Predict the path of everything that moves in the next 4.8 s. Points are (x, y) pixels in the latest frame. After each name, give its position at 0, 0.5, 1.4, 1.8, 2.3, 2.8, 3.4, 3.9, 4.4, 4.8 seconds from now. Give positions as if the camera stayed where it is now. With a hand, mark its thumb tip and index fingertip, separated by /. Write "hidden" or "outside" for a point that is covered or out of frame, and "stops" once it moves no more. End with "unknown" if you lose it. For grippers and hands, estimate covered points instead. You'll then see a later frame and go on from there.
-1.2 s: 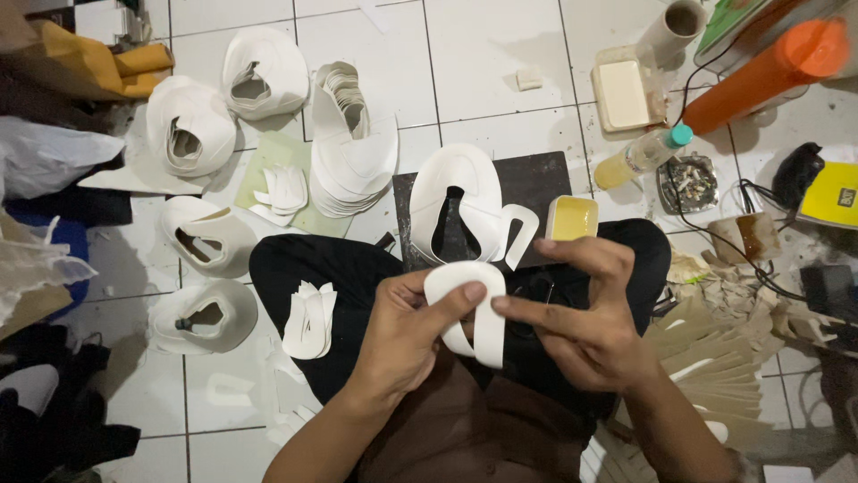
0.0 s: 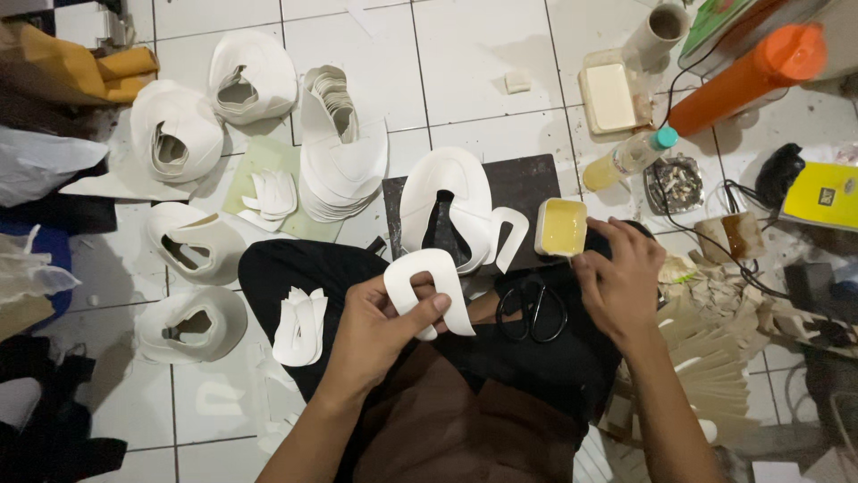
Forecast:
white U-shaped shoe piece: (428, 284) (455, 311) (445, 294) (428, 281) (434, 284) (453, 323) (463, 332) (434, 274) (381, 152) (412, 106)
left hand: (451, 304)/(439, 295) (479, 335)/(479, 317) (465, 302)/(460, 302) (449, 292)/(440, 296) (455, 294)/(447, 294) (477, 344)/(475, 312) (481, 352)/(482, 308) (452, 284)/(440, 264) (383, 148)/(387, 144) (397, 70)/(417, 95)
right hand: (578, 264)/(578, 274) (533, 349)/(491, 314) (526, 359)/(487, 325) (519, 387)/(497, 353) (512, 420)/(488, 359) (551, 395)/(523, 326) (544, 367)/(512, 289) (542, 419)/(502, 343) (638, 334)/(604, 295) (651, 294)/(633, 274)

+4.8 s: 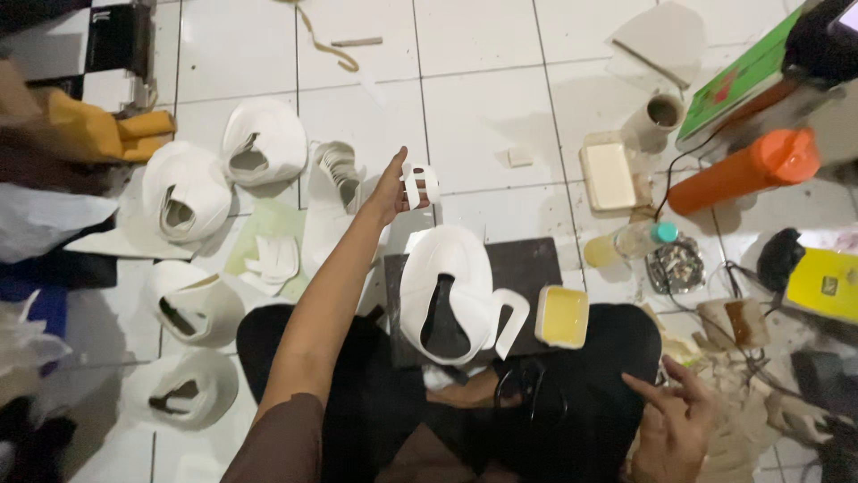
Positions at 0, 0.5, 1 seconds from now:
white U-shaped shoe piece: (420, 185) (430, 162) (430, 162)
left hand: (406, 156)/(425, 176) (453, 202)/(447, 186) (556, 357)/(558, 282)
right hand: (659, 412)/(639, 384) (613, 356)/(613, 331) (578, 359)/(591, 308)

